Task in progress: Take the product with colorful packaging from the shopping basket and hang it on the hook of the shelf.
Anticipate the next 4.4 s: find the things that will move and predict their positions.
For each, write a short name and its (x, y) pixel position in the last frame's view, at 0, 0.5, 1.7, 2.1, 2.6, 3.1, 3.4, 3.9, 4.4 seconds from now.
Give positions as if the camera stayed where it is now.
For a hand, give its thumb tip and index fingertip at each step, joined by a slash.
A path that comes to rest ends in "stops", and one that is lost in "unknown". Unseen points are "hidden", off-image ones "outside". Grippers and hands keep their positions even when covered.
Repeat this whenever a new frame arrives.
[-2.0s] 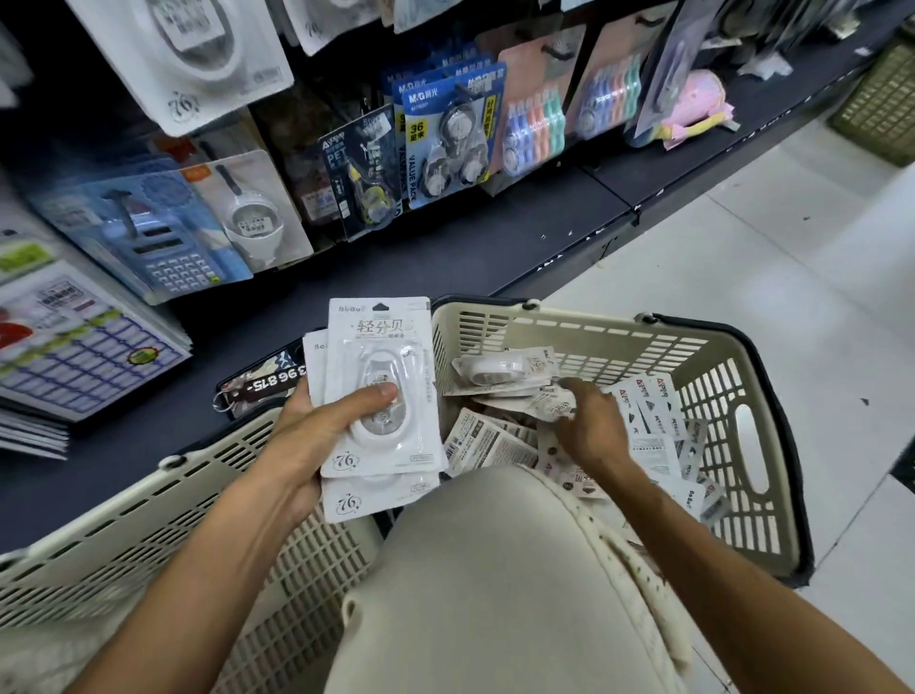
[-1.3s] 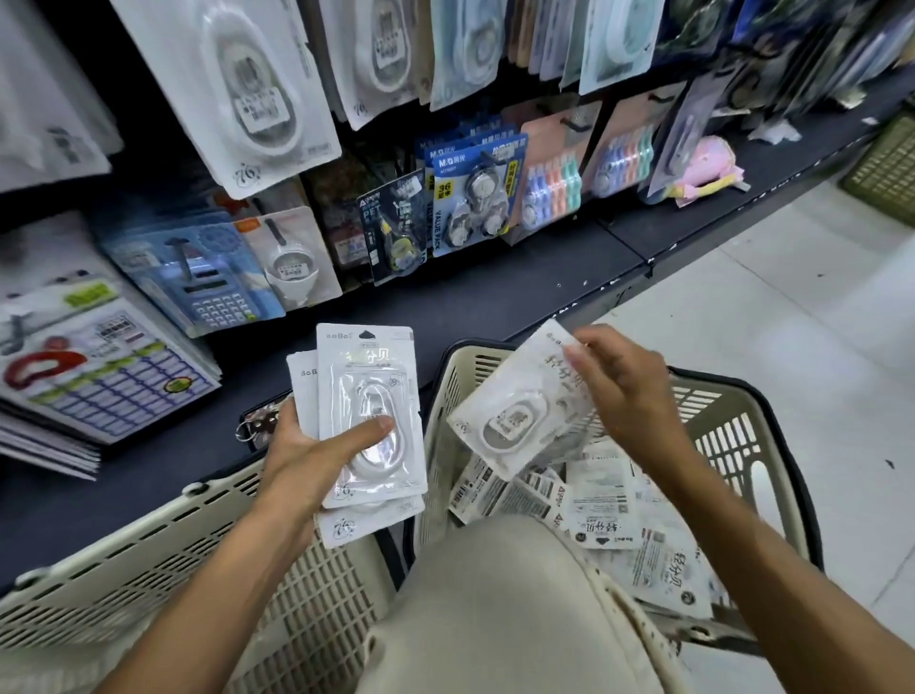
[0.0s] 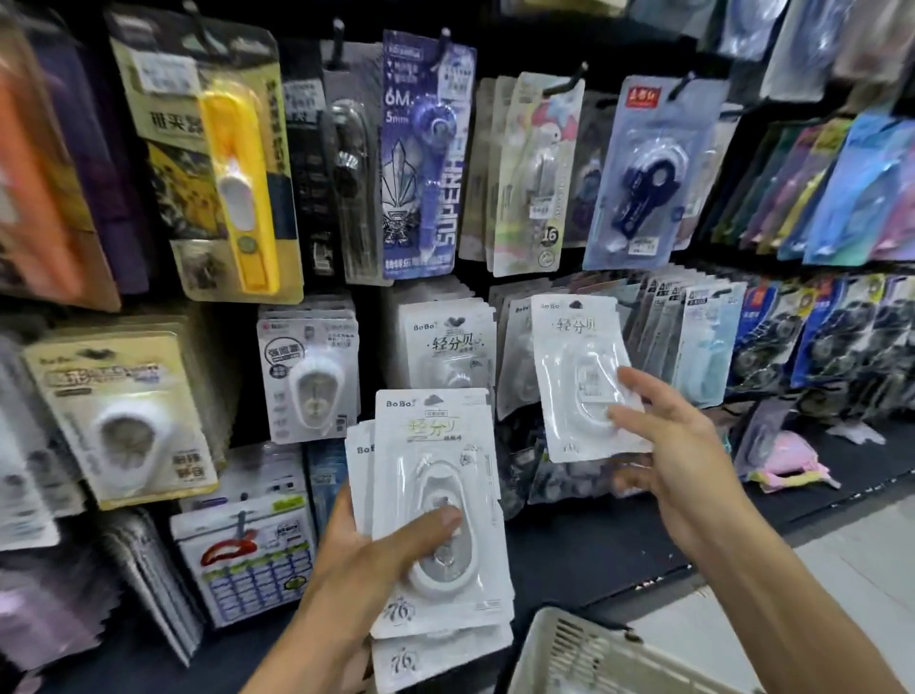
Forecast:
white correction tape pack: (589, 376) (612, 383) hidden hidden hidden hidden hidden hidden hidden
white correction tape pack: (439, 511) (427, 460) (564, 364) (613, 381) (578, 367) (561, 371) (554, 365) hidden hidden
white correction tape pack: (436, 654) (422, 601) (451, 488) (442, 455) (446, 444) (447, 438) (457, 429) (577, 383) (554, 346)
white correction tape pack: hidden hidden hidden hidden hidden hidden hidden (451, 405) (462, 390)
left hand: (454, 545)/(412, 466) (450, 491)/(404, 413) (492, 498)/(461, 430) (489, 448)/(437, 387) (484, 431)/(432, 368) (496, 419)/(430, 361) (500, 406)/(436, 354) (466, 425)/(429, 367) (476, 410)/(429, 362)
right hand: (607, 412)/(611, 374) (632, 415)/(624, 383) (611, 412)/(631, 387) (632, 421)/(661, 421) (598, 395)/(622, 401) (558, 411)/(586, 389) (536, 420)/(531, 411) (588, 400)/(579, 402) (527, 412)/(550, 367)

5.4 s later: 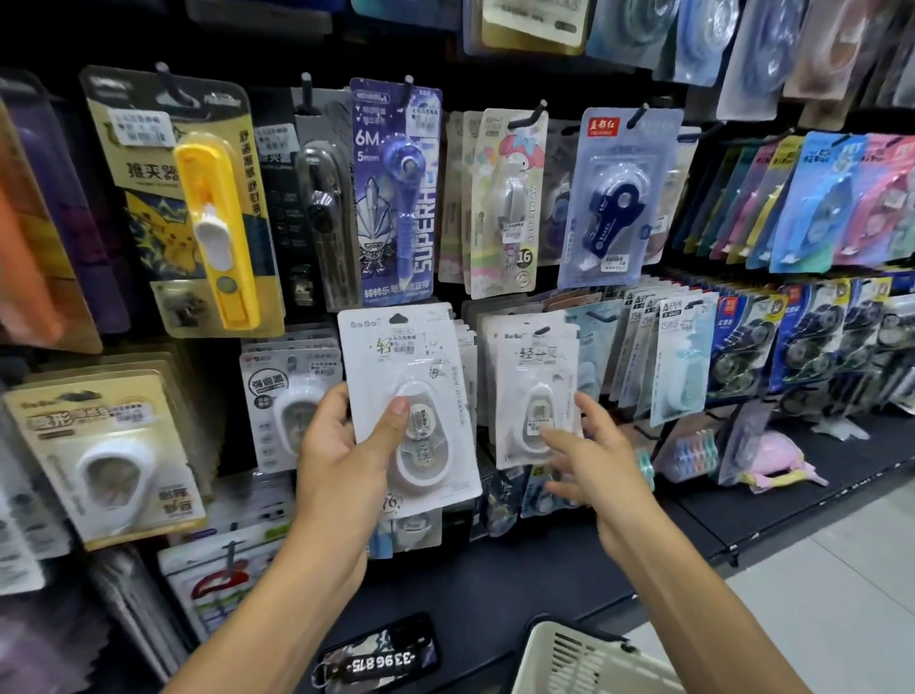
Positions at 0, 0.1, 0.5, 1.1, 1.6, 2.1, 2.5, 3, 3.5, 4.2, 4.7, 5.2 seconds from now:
white correction tape pack: (536, 395) (532, 388) (543, 365) hidden hidden hidden hidden hidden hidden hidden hidden hidden
white correction tape pack: (410, 411) (409, 409) (450, 410) (543, 393) (513, 377) hidden hidden hidden hidden hidden hidden hidden
light blue PET correction tape pack: hidden hidden hidden hidden hidden hidden outside outside (546, 684) (570, 682) (491, 659) (456, 637)
light blue 30m correction tape pack: hidden hidden hidden hidden hidden hidden outside (467, 690) outside outside hidden hidden
left hand: (405, 402)/(393, 374) (403, 401)/(391, 374) (451, 402)/(440, 379) (472, 398)/(456, 348) outside outside outside outside outside outside outside outside/(445, 682)
right hand: (544, 426)/(566, 386) (531, 422)/(548, 384) (476, 453)/(498, 382) (573, 400)/(575, 377) outside outside outside outside outside outside outside outside

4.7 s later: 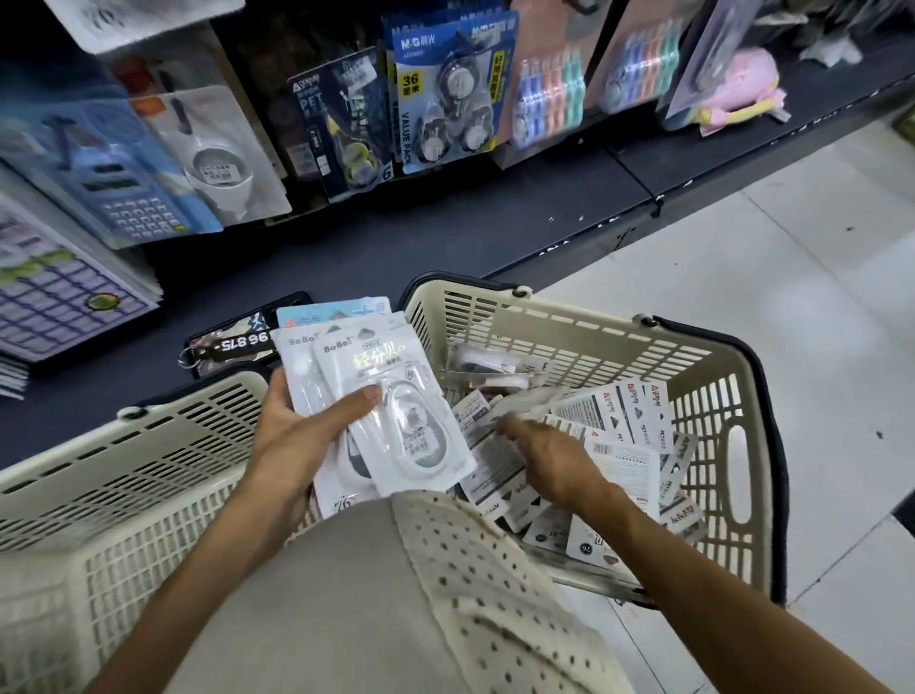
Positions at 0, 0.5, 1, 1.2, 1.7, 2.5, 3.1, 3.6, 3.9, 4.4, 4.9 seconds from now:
light blue PET correction tape pack: (336, 312) (282, 294) (258, 260) (279, 271) (293, 277) hidden hidden hidden hidden hidden hidden
white correction tape pack: (320, 422) (278, 426) (256, 398) (274, 400) (287, 401) outside outside hidden hidden outside outside
white correction tape pack: (396, 411) (353, 405) (332, 384) (348, 386) (359, 392) outside outside hidden hidden outside outside
left hand: (378, 401)/(335, 356) (341, 396)/(289, 342) (321, 367)/(258, 312) (334, 368)/(276, 317) (350, 375)/(297, 321) unknown
right hand: (528, 459)/(494, 434) (480, 425)/(471, 431) (504, 458)/(499, 427) (497, 465)/(489, 428) (489, 450)/(455, 443) outside outside outside outside outside outside

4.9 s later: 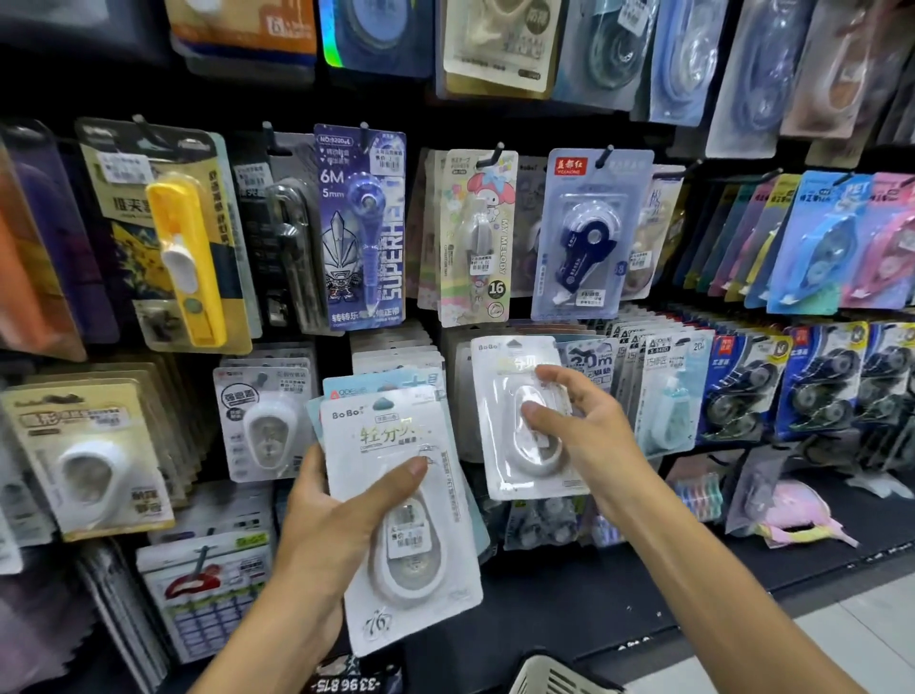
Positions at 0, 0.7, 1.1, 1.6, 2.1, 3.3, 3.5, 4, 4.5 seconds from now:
light blue PET correction tape pack: (375, 386) (355, 377) (377, 473) (390, 476) (509, 425) hidden hidden hidden hidden
light blue 30m correction tape pack: hidden hidden hidden hidden (425, 467) (606, 423) (589, 412) (564, 371) hidden
white correction tape pack: (400, 518) (415, 488) (534, 426) (520, 425) hidden (504, 419) (504, 419) (504, 419) hidden
white correction tape pack: (529, 416) (494, 387) hidden hidden hidden hidden hidden hidden hidden
left hand: (419, 480)/(377, 428) (438, 473)/(391, 421) (403, 479)/(360, 419) (409, 474)/(373, 425) (442, 457)/(424, 417) (446, 461)/(440, 386) (437, 469)/(437, 390) (447, 517)/(444, 441) outside
right hand: (519, 404)/(529, 369) (430, 502)/(467, 423) (538, 426)/(546, 402) (520, 432)/(522, 402) (532, 453)/(550, 424) (608, 432)/(614, 400) (587, 427)/(591, 386) (558, 445)/(544, 399) outside

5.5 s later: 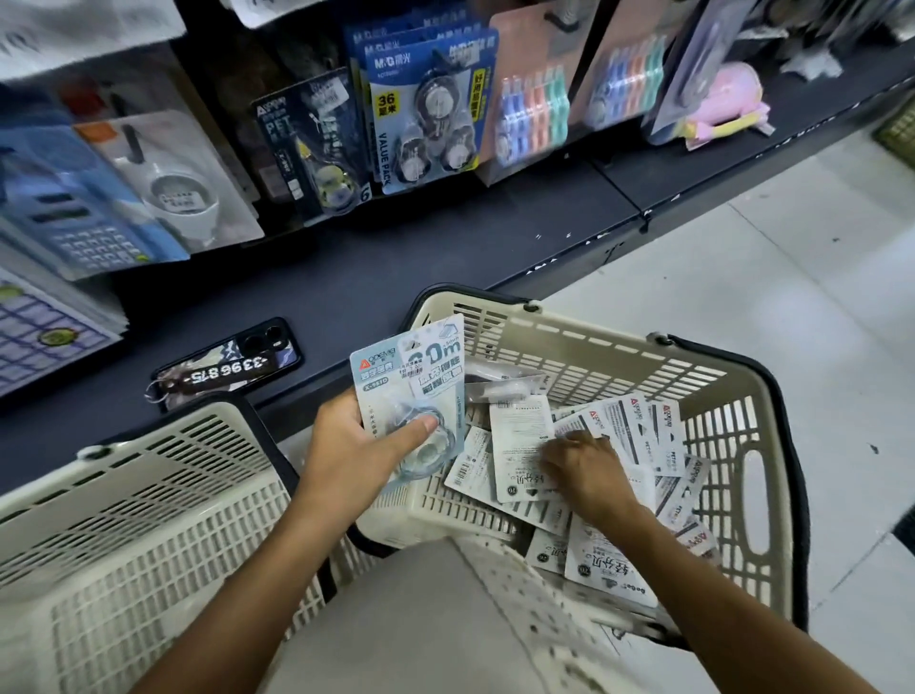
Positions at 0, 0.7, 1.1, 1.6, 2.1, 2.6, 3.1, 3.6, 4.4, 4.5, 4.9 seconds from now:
light blue 30m correction tape pack: (412, 403) (421, 389) (413, 531) (400, 513) hidden hidden hidden hidden hidden hidden hidden
white correction tape pack: (523, 448) (488, 421) (405, 426) (405, 409) (394, 349) (430, 341) hidden hidden hidden hidden hidden
white correction tape pack: hidden hidden (528, 491) (534, 410) (415, 438) (428, 433) (322, 381) (316, 387) (223, 298) (170, 233) outside
white correction tape pack: hidden (579, 543) (579, 543) (579, 543) (567, 549) (549, 445) (416, 435) (403, 433) (173, 308) hidden hidden
pink correction tape pack: hidden hidden hidden hidden hidden hidden (508, 425) (496, 451) (498, 351) (452, 280) hidden
left hand: (430, 425)/(423, 400) (443, 372)/(457, 368) (432, 430)/(403, 380) (441, 396)/(403, 368) (436, 429)/(401, 386) (469, 425)/(438, 383) (413, 439)/(392, 383) (411, 431)/(381, 383) (371, 353)/(324, 293) (349, 318)/(312, 239) (123, 86)/(88, 35)
right hand: (547, 468)/(532, 448) (528, 359)/(521, 367) (554, 514)/(506, 482) (559, 384)/(540, 398) (591, 536)/(538, 510) (558, 388)/(533, 399) (535, 490)/(526, 434) (507, 453)/(529, 442) (482, 200)/(488, 212) (423, 127)/(419, 134) (351, 265)/(322, 161)

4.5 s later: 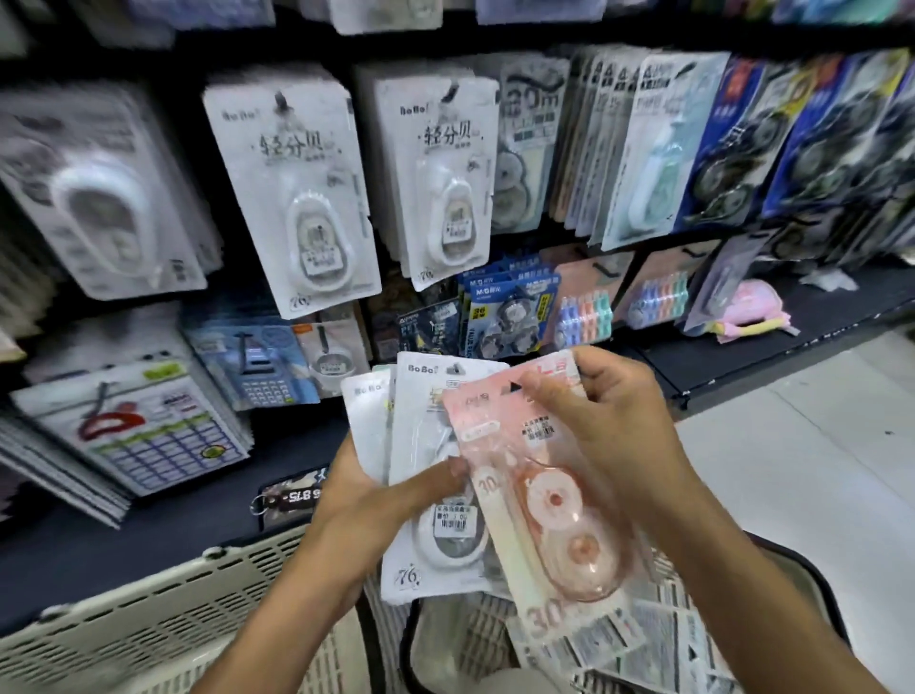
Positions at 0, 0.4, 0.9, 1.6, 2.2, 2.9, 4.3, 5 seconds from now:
light blue 30m correction tape pack: hidden hidden hidden hidden hidden hidden (288, 243) (447, 200)
white correction tape pack: hidden hidden hidden hidden hidden (281, 276) (470, 192) hidden
white correction tape pack: (369, 419) (272, 330) (255, 278) (354, 318) (327, 300) (476, 181) hidden hidden
white correction tape pack: (436, 477) (277, 325) (291, 169) (444, 33) (415, 113) hidden hidden hidden
pink correction tape pack: (550, 494) (469, 381) (585, 161) outside stops
left hand: (466, 486)/(440, 424) (415, 389)/(369, 332) (395, 330)/(370, 281) (388, 283)/(340, 253) (352, 253)/(303, 223) (315, 281)/(260, 205) (282, 233)/(249, 159) (357, 213)/(326, 104)
right hand: (521, 375)/(518, 377) (495, 472)/(472, 401) (606, 184)/(625, 158) (500, 222)/(499, 228) (457, 189)/(488, 212) (489, 205)/(483, 213) (492, 209)/(498, 161) (460, 183)/(474, 123)

